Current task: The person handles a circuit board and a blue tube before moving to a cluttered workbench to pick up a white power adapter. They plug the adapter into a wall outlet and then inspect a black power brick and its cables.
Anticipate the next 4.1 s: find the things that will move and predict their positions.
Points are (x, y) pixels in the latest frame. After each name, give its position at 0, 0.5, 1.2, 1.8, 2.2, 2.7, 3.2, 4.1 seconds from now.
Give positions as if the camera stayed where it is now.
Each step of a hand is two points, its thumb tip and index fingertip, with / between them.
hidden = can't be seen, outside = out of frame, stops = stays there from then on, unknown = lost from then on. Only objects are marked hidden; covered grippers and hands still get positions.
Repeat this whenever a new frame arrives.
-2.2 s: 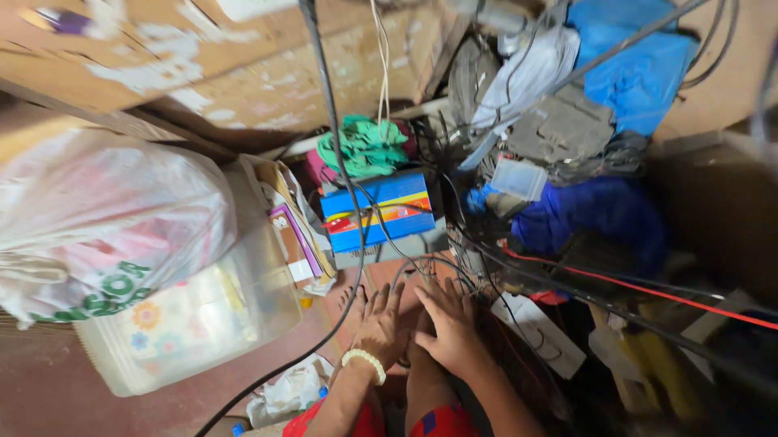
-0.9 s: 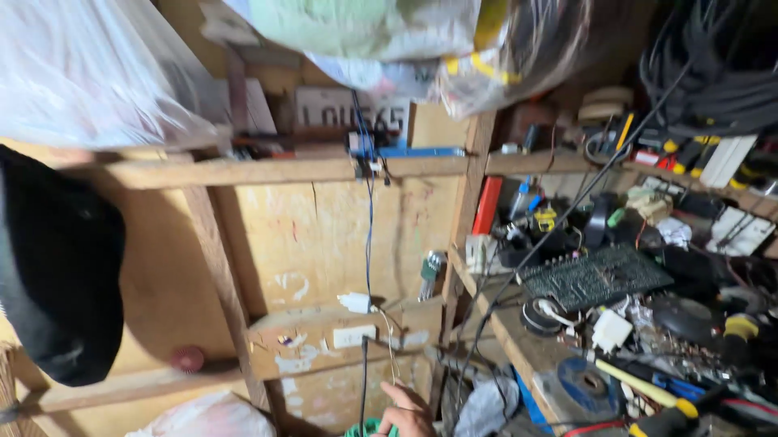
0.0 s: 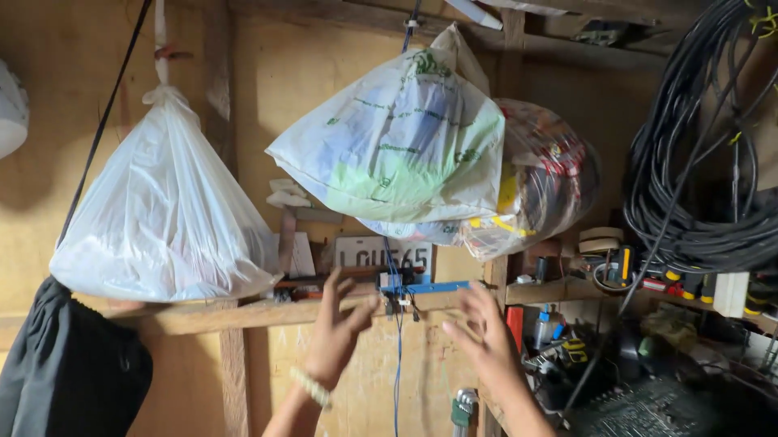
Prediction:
translucent plastic bag with green and blue contents: (399, 143) (377, 128) (371, 143) (371, 143) hidden hidden hidden hidden
left hand: (376, 305)/(344, 267) (315, 153)/(313, 161) (353, 288)/(336, 271) (392, 343)/(389, 309) (490, 403)/(496, 391) outside outside outside
right hand: (451, 327)/(475, 286) (433, 204)/(453, 177) (418, 277)/(430, 241) (459, 285)/(468, 260) (580, 382)/(592, 375) outside outside outside

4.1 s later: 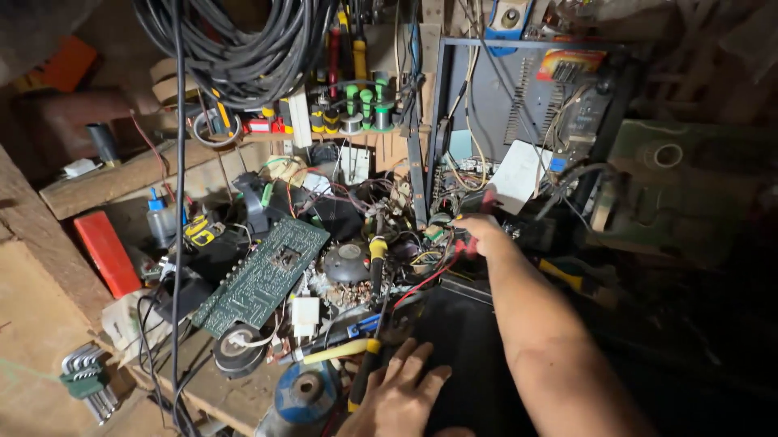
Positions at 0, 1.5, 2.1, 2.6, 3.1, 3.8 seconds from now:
red and grey multimeter with leads: (477, 221) (384, 208) (415, 118) (439, 240) (466, 230) (414, 239)
left hand: (466, 436)/(445, 369) (366, 263)/(363, 243) (374, 269)/(379, 266) (371, 290)/(377, 273) (335, 336)/(335, 304) (168, 278)/(167, 283)
right hand: (457, 220)/(461, 222) (401, 230)/(392, 210) (428, 128)/(423, 103) (446, 225)/(445, 216) (460, 224)/(460, 217) (288, 230)/(283, 198)

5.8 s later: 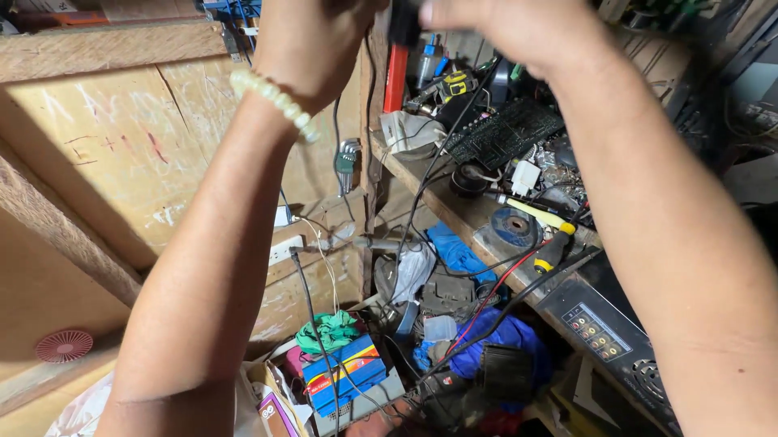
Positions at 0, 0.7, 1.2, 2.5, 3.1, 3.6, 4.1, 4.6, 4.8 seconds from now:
black power brick with cable: (405, 22) (412, 158) (414, 172) (438, 78) (458, 151) (412, 293) (411, 281) (402, 328) (392, 336)
left hand: outside (319, 137)/(323, 141) (358, 154)/(371, 167) (311, 305)/(314, 313) (326, 287)/(330, 285) (395, 232)/(396, 224) (406, 242)/(413, 235) (368, 275)/(376, 284) (371, 257)/(391, 269)
right hand: (431, 59)/outside (420, 187)/(407, 163) (427, 202)/(386, 160) (419, 125)/(417, 60) (433, 186)/(425, 130) (401, 300)/(400, 270) (405, 285)/(410, 270) (403, 332)/(390, 292) (402, 342)/(376, 307)

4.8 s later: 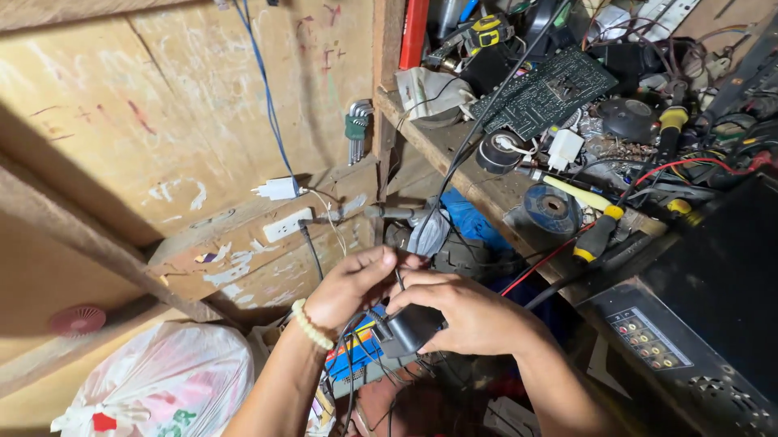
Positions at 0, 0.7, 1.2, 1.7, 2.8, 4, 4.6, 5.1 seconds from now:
black power brick with cable: (408, 329) (422, 241) (417, 255) (419, 253) (416, 304) (434, 307) (418, 322) (398, 309)
left hand: (388, 254)/(410, 266) (390, 280)/(394, 294) (417, 296)/(413, 310) (400, 310)/(397, 323) (393, 270)/(373, 287) (404, 305)/(394, 326) (385, 265)/(384, 271) (377, 262)/(373, 263)
right hand: (424, 352)/(394, 313) (419, 263)/(432, 220) (442, 281)/(435, 224) (456, 238)/(444, 214) (428, 320)/(414, 258) (480, 281)/(417, 260) (430, 324)/(397, 278) (394, 324)/(394, 263)

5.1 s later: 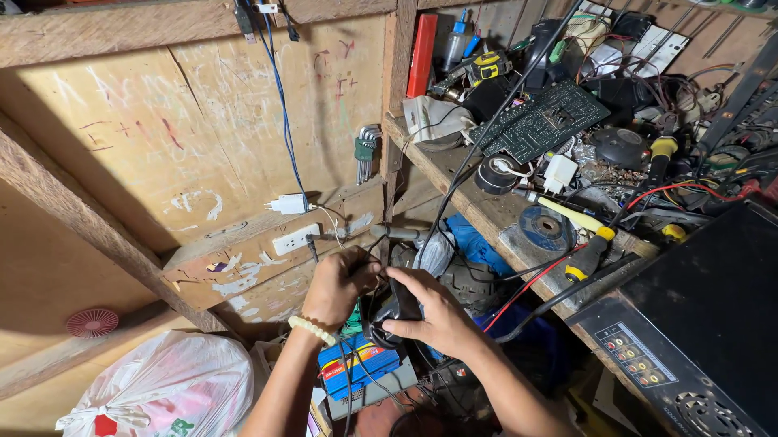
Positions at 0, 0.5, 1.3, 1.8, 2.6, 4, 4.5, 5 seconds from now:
black power brick with cable: (395, 316) (420, 269) (432, 288) (462, 250) (423, 255) (417, 321) (431, 270) (432, 266)
left hand: (376, 269)/(373, 271) (405, 295)/(402, 301) (387, 309)/(388, 331) (377, 321)/(384, 338) (412, 307)/(405, 298) (380, 282)/(372, 294) (421, 313)/(420, 335) (402, 320)/(404, 320)
right hand: (390, 329)/(393, 272) (426, 271)/(442, 240) (476, 258)/(429, 257) (510, 242)/(473, 229) (465, 243)/(445, 223) (420, 330)/(408, 282) (449, 260)/(455, 237) (457, 256)/(466, 236)

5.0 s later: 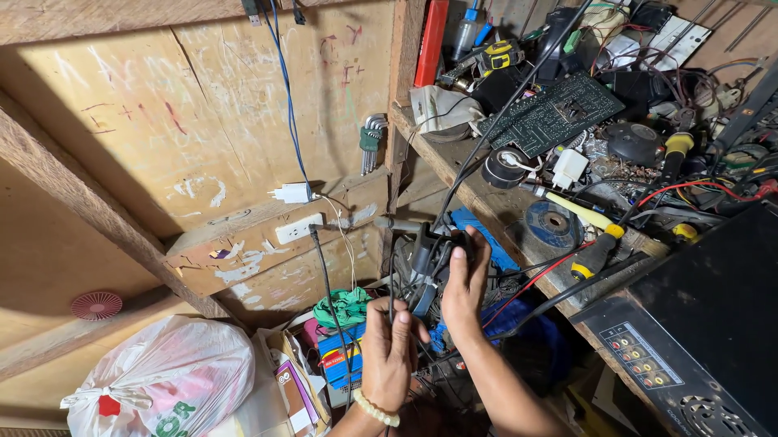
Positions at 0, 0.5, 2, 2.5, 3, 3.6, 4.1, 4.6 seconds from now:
black power brick with cable: (435, 257) (425, 315) (433, 276) (409, 309) (411, 263) (426, 264) (394, 309) (372, 311)
left hand: (403, 311)/(405, 311) (387, 282)/(384, 298) (379, 296)/(374, 302) (375, 269)/(360, 261) (390, 291)/(380, 288) (398, 305)/(400, 326) (367, 251)/(353, 271) (365, 254)/(356, 264)
right hand: (460, 249)/(471, 228) (451, 291)/(405, 281) (469, 250)/(416, 248) (409, 303)/(404, 273) (422, 269)/(432, 241) (472, 248)/(426, 237) (391, 331)/(397, 267) (373, 338)/(380, 276)

